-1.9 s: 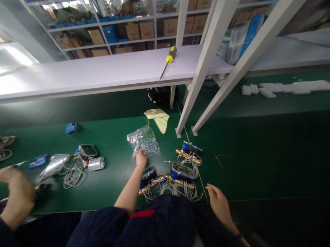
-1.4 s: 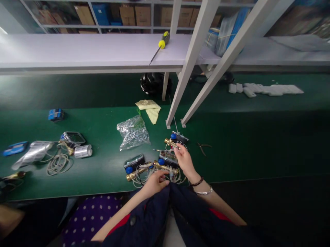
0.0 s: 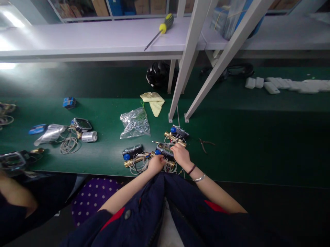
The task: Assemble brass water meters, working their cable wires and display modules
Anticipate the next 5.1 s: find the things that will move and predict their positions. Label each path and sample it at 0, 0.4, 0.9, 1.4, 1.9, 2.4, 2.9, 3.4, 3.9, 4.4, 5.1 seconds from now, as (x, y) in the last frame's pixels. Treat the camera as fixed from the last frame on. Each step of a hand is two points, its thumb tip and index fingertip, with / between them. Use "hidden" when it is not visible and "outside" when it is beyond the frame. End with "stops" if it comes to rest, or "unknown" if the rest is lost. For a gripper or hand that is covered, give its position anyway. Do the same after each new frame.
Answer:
left hand: (163, 161)/(164, 161) (164, 159)/(164, 157) (165, 158)/(167, 160) (161, 153)/(162, 156) (167, 159)/(169, 161) stops
right hand: (172, 148)/(171, 152) (170, 149)/(167, 148) (168, 153)/(165, 151) (175, 157)/(172, 156) (172, 159)/(170, 155) stops

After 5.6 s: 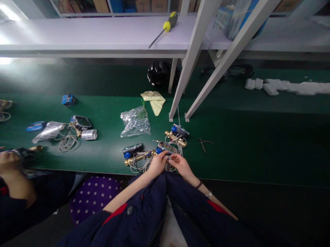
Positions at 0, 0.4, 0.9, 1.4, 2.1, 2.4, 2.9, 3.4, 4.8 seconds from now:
left hand: (167, 158)/(169, 153) (167, 156)/(168, 159) (166, 162)/(168, 163) (166, 161)/(167, 163) (166, 159)/(167, 161) (165, 159)/(168, 160) (166, 156)/(169, 158) (167, 155)/(169, 156) (167, 155)/(170, 154)
right hand: (168, 161)/(170, 158) (166, 158)/(168, 163) (169, 161)/(171, 165) (168, 160)/(171, 164) (168, 158)/(170, 163) (169, 155)/(170, 162) (168, 155)/(170, 160) (168, 155)/(171, 159) (167, 151)/(168, 156)

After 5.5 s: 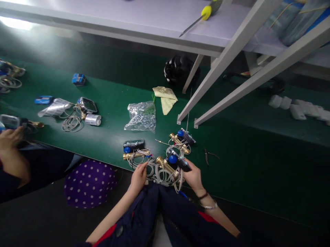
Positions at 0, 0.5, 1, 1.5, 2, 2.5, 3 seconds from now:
brass water meter with display module and coiled cable: (174, 165) (194, 172) (202, 173) (190, 174) (189, 171) stops
left hand: (145, 168)/(148, 163) (150, 164)/(153, 161) (126, 152)/(118, 147) unknown
right hand: (180, 167)/(180, 158) (201, 182)/(206, 164) (205, 175)/(207, 165) (192, 164)/(191, 153) (155, 149)/(150, 147) (169, 148)/(167, 140) (183, 141)/(185, 135)

